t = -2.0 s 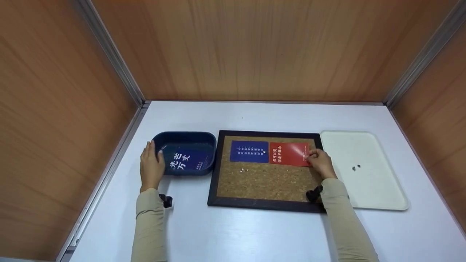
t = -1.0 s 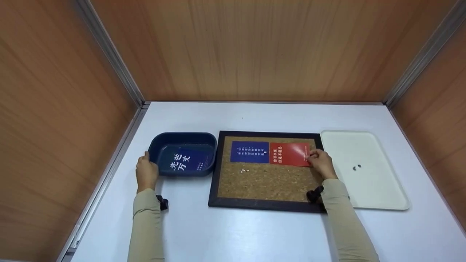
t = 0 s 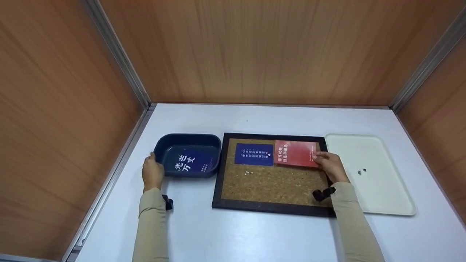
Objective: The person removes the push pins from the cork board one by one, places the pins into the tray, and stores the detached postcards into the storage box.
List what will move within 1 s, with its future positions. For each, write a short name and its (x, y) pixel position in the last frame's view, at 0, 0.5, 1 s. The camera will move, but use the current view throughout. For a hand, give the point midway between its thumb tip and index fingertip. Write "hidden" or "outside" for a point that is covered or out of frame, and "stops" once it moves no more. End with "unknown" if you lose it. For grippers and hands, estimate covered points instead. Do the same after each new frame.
red postcard with white lettering: (296, 154) (284, 146) (267, 140)
right hand: (310, 156) (299, 149) (285, 143)

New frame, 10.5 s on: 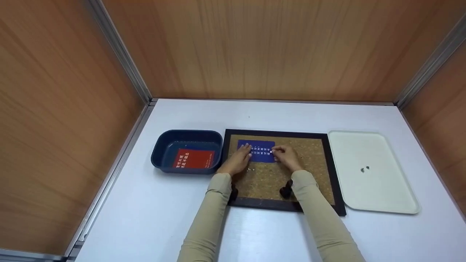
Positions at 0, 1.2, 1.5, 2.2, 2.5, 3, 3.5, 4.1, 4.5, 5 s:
small metal push pin: hidden (271, 152) (271, 152) (271, 152) (271, 152) (271, 152) (272, 152) (272, 152) (278, 155) (291, 152)

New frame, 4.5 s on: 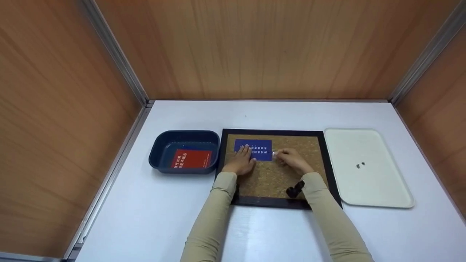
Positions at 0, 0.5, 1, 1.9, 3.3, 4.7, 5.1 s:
small metal push pin: (275, 153) (288, 150) (304, 149) (333, 150) (362, 159) (363, 167) (361, 168)
right hand: (272, 156) (286, 153) (302, 150) (330, 151) (357, 161) (360, 168) (359, 168)

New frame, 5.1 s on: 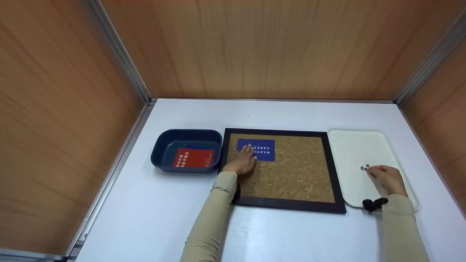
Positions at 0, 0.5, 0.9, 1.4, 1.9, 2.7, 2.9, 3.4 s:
right hand: (363, 170) (364, 169) (364, 168) (359, 163) (349, 153) (325, 144) (317, 143) (302, 143)

